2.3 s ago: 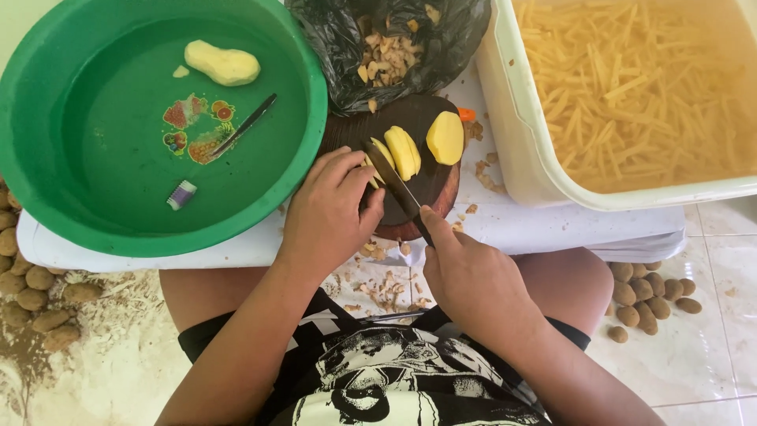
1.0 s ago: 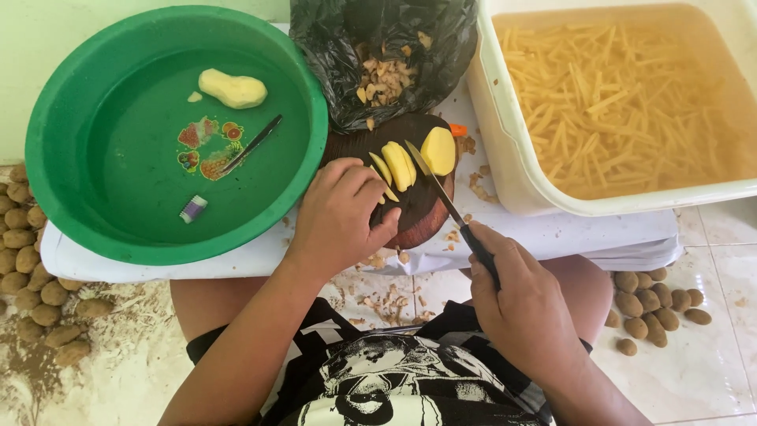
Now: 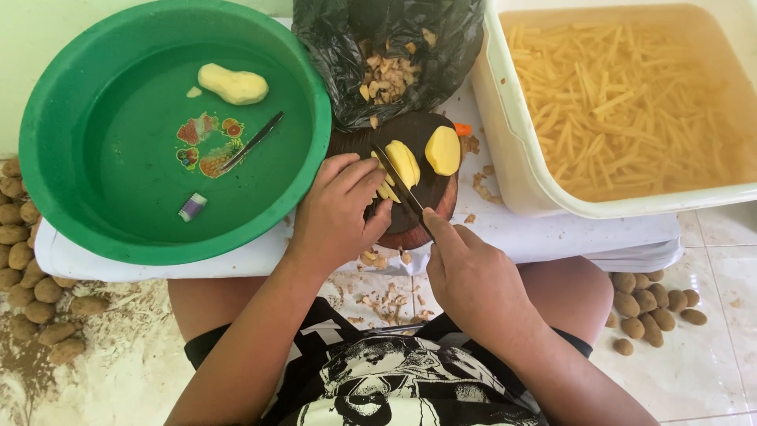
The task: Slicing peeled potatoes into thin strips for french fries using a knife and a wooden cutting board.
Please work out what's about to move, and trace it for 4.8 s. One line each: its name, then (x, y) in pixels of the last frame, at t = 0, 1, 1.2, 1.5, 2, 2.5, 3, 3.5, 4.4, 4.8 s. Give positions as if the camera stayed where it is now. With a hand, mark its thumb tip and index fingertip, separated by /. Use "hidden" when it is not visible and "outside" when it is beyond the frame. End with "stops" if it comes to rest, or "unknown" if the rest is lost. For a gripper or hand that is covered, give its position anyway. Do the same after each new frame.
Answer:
black-handled kitchen knife: (415, 208) (429, 213) (430, 207) (434, 207) (420, 211) (413, 225) (428, 244) (438, 251) (426, 215) (413, 213)
left hand: (396, 197)/(385, 171) (386, 200)/(388, 172) (385, 200)/(390, 172) (387, 203)/(385, 175) (380, 202)/(381, 178) (375, 214)/(368, 184) (365, 207)/(370, 183) (371, 213)/(380, 181) (388, 211)/(385, 181) (387, 211)/(385, 181)
right hand: (440, 244)/(427, 217) (450, 248)/(441, 214) (453, 248)/(444, 213) (458, 248)/(452, 212) (444, 260)/(442, 215) (439, 272)/(432, 232) (458, 298)/(453, 251) (476, 304)/(461, 259) (451, 265)/(448, 221) (433, 267)/(431, 218)

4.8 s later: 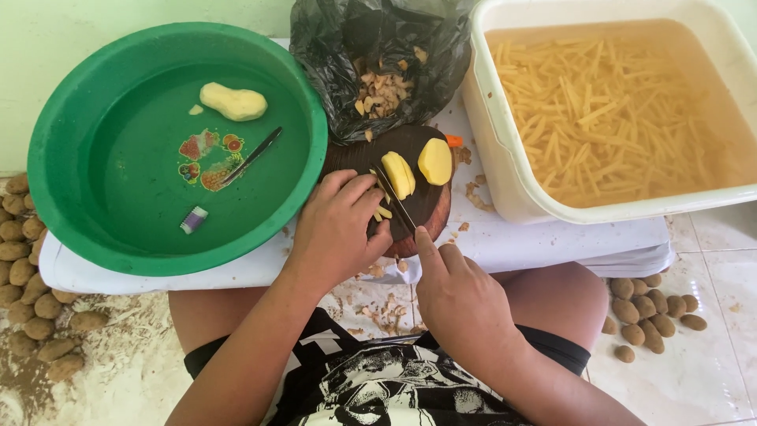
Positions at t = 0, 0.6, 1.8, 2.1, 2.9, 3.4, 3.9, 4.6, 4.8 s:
black-handled kitchen knife: (408, 224) (408, 221) (417, 216) (415, 231) (416, 237) (413, 215) (447, 204) (459, 207) (456, 209)
bunch of thin potato strips: (377, 200) (378, 201) (377, 202) (372, 204) (374, 200) (372, 175) (385, 172) hidden hidden
thick peeled potato slice: (394, 175) (394, 175) (394, 175) (394, 175) (394, 175) (394, 175) (394, 175) (412, 192) (405, 189)
left hand: (383, 222)/(381, 193) (384, 223)/(380, 194) (383, 228)/(369, 187) (379, 234)/(370, 198) (367, 231)/(367, 205) (377, 193)/(381, 179) (391, 203)/(393, 172) (394, 189)/(401, 186) (386, 199)/(398, 178)
right hand: (429, 276)/(426, 228) (432, 274)/(425, 227) (439, 261)/(430, 219) (440, 279)/(433, 232) (436, 284)/(432, 237) (433, 259)/(422, 212) (468, 262)/(469, 214) (482, 266)/(484, 219) (480, 270)/(482, 223)

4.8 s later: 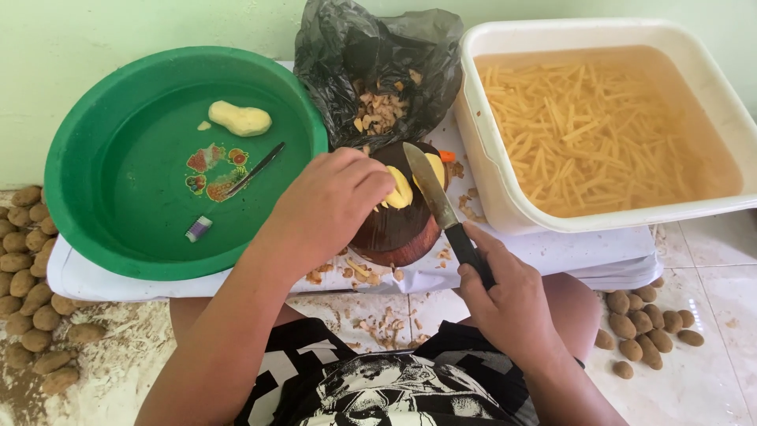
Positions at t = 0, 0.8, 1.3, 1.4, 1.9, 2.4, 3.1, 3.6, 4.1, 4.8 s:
black-handled kitchen knife: (445, 217) (397, 226) (397, 234) (396, 235) (399, 230) (393, 235) (412, 219) (415, 229) (424, 234) (430, 232)
thick peeled potato slice: (394, 192) (369, 201) (365, 201) (365, 200) (364, 200) (364, 201) (368, 203) (371, 205) (374, 207) (365, 187)
left hand: (378, 204)/(389, 184) (361, 220)/(366, 213) (367, 226)/(365, 212) (367, 227)/(364, 213) (367, 222)/(365, 208) (367, 221)/(366, 205) (379, 225)/(368, 194) (381, 210)/(389, 169) (383, 223)/(370, 179) (355, 220)/(368, 201)
right hand: (468, 274)/(470, 229) (418, 267)/(414, 227) (414, 277)/(412, 237) (412, 279)/(411, 238) (420, 277)/(417, 235) (410, 283)/(410, 240) (437, 272)/(430, 232) (444, 280)/(425, 242) (449, 285)/(443, 243) (451, 280)/(448, 241)

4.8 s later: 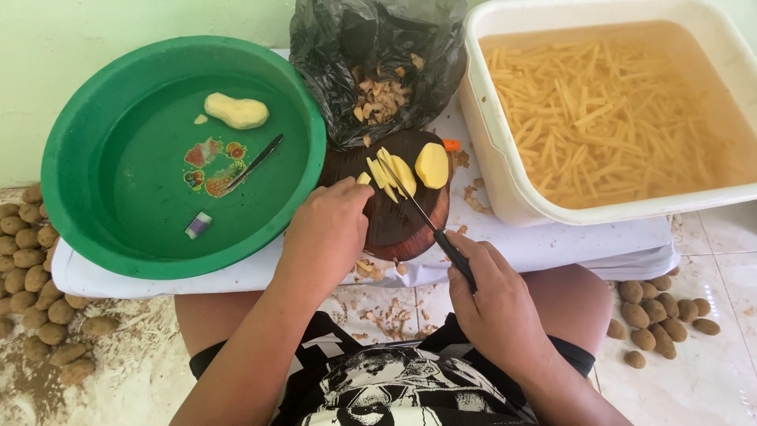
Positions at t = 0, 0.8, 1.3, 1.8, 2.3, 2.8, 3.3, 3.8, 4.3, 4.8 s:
black-handled kitchen knife: (432, 227) (406, 231) (410, 224) (418, 221) (414, 224) (415, 224) (400, 234) (397, 235) (401, 241) (416, 235)
thick peeled potato slice: (363, 182) (365, 202) (373, 205) (375, 215) (376, 205) stops
left hand: (355, 217)/(367, 197) (365, 230)/(368, 206) (373, 223)/(362, 197) (383, 232)/(372, 202) (385, 227)/(368, 190) (376, 229)/(368, 213) (376, 228)/(368, 204) stops
right hand: (454, 277)/(451, 237) (427, 279)/(424, 235) (435, 276)/(431, 233) (440, 273)/(438, 233) (438, 277)/(437, 237) (440, 277)/(438, 236) (424, 283)/(419, 244) (422, 288)/(418, 247) (422, 299)/(415, 251) (441, 289)/(438, 249)

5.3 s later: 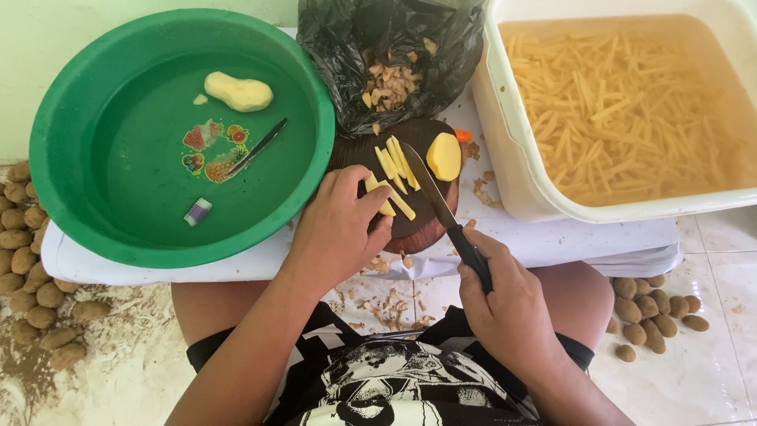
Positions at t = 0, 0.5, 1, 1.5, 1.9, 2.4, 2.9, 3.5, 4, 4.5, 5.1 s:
black-handled kitchen knife: (447, 219) (432, 231) (429, 232) (426, 224) (430, 217) (452, 237) (433, 219) (439, 224) (434, 218) (441, 222) (413, 227)
right hand: (468, 275)/(472, 235) (458, 278)/(453, 240) (457, 276)/(450, 241) (459, 265)/(450, 230) (454, 250)/(446, 229) (487, 281)/(478, 253) (459, 255)/(449, 230) (467, 265)/(457, 238) (458, 248)/(453, 225) (468, 255)/(461, 228) (439, 270)/(433, 231)

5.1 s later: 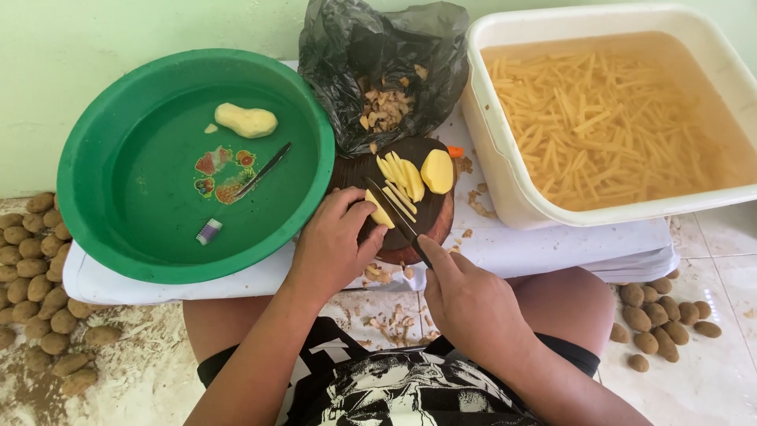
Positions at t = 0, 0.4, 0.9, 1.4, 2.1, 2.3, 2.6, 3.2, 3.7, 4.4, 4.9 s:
black-handled kitchen knife: (409, 235) (405, 236) (403, 235) (403, 237) (411, 256) (413, 250) (413, 238) (417, 232) (416, 235) (434, 237) (427, 234)
left hand: (380, 231)/(373, 209) (379, 229)/(372, 207) (377, 227)/(372, 208) (377, 228)/(372, 208) (377, 227)/(370, 208) (377, 226)/(373, 207) (383, 224)/(379, 211) (380, 222)/(383, 200) (392, 208)/(384, 209) (379, 212)/(381, 196) (383, 219)/(383, 213)
right hand: (436, 275)/(427, 238) (426, 280)/(424, 242) (427, 282)/(424, 243) (425, 288)/(418, 243) (446, 323)/(430, 267) (438, 295)/(433, 254) (441, 271)/(426, 241) (453, 258)/(429, 233) (449, 269)/(431, 239) (461, 279)/(453, 242) (454, 272)/(450, 235)

